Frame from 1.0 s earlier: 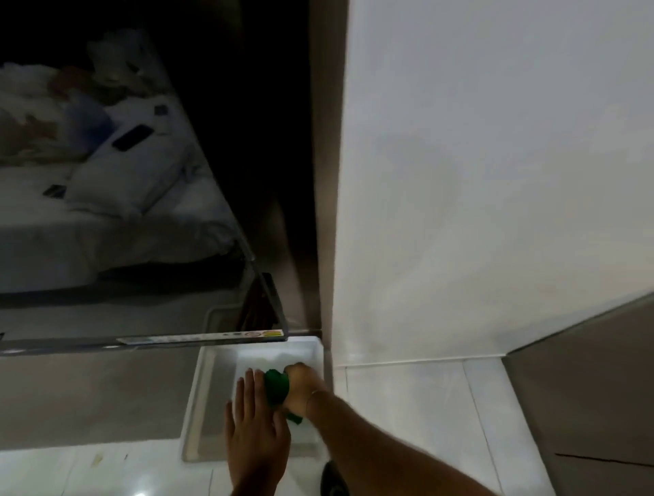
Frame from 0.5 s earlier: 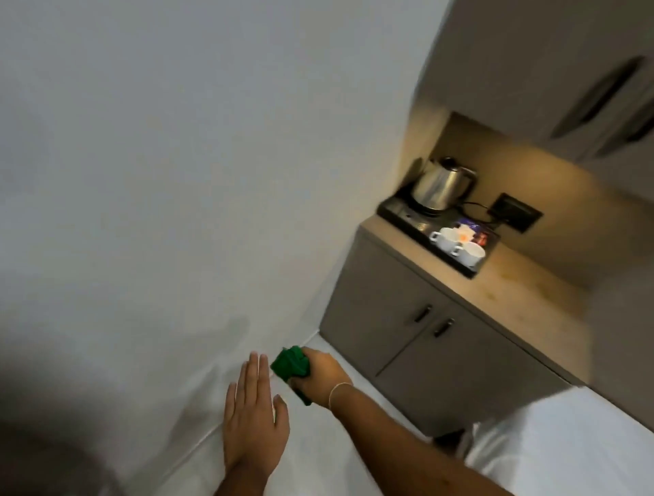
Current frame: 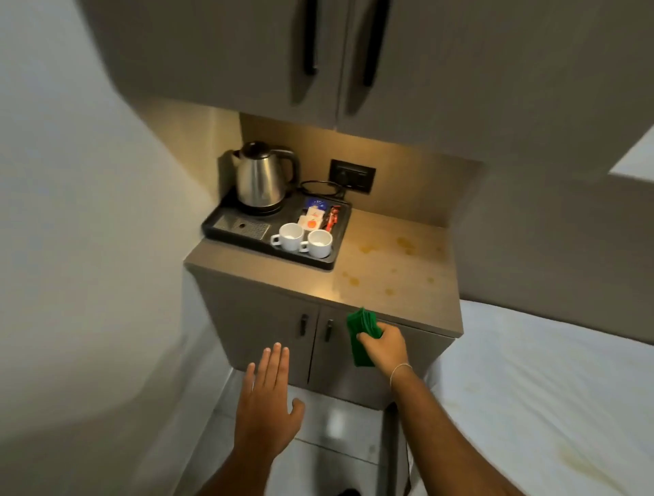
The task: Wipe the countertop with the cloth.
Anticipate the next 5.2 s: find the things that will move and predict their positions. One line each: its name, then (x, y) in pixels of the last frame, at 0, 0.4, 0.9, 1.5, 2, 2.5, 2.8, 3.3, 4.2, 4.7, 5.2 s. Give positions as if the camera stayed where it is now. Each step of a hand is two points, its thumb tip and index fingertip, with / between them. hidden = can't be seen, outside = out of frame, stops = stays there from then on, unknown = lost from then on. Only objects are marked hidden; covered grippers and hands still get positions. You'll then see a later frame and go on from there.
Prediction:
green cloth: (362, 332) (426, 281) (411, 291) (387, 270) (375, 282) (359, 256) (362, 279) (388, 221) (436, 239) (422, 314) (406, 226)
left hand: (299, 398)/(282, 349) (344, 322)/(332, 281) (337, 314)/(327, 275) (328, 308)/(314, 271) (347, 309)/(339, 269) (346, 316)/(335, 271) (357, 318)/(338, 271) (356, 327)/(339, 274) stops
right hand: (363, 343)/(361, 344) (420, 287)/(431, 279) (405, 303)/(412, 278) (381, 280)/(387, 257) (376, 298)/(376, 269) (360, 270)/(355, 246) (363, 296)/(357, 268) (388, 231)/(387, 214) (433, 246)/(435, 232) (424, 336)/(418, 301) (403, 233)/(403, 219)

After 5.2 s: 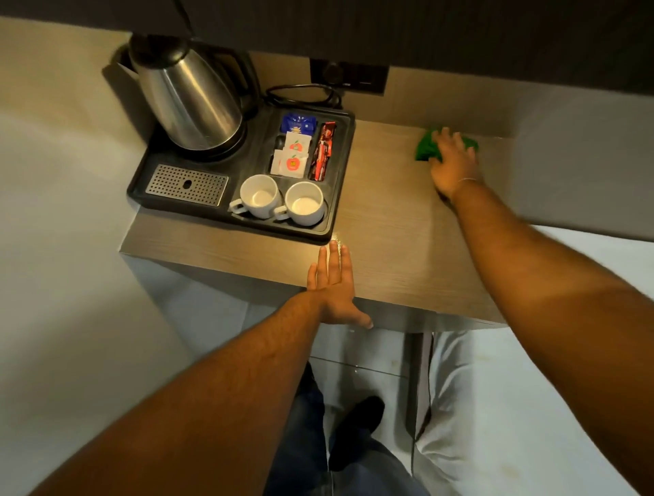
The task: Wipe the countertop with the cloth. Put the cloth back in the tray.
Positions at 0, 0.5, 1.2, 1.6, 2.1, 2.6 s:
green cloth: (442, 147) (371, 263) (160, 378) outside outside outside
left hand: (370, 328)/(342, 246) (354, 319)/(339, 249) (168, 462)/(108, 437) outside outside outside
right hand: (437, 162)/(439, 134) (367, 290)/(361, 250) (186, 387)/(161, 359) outside outside outside

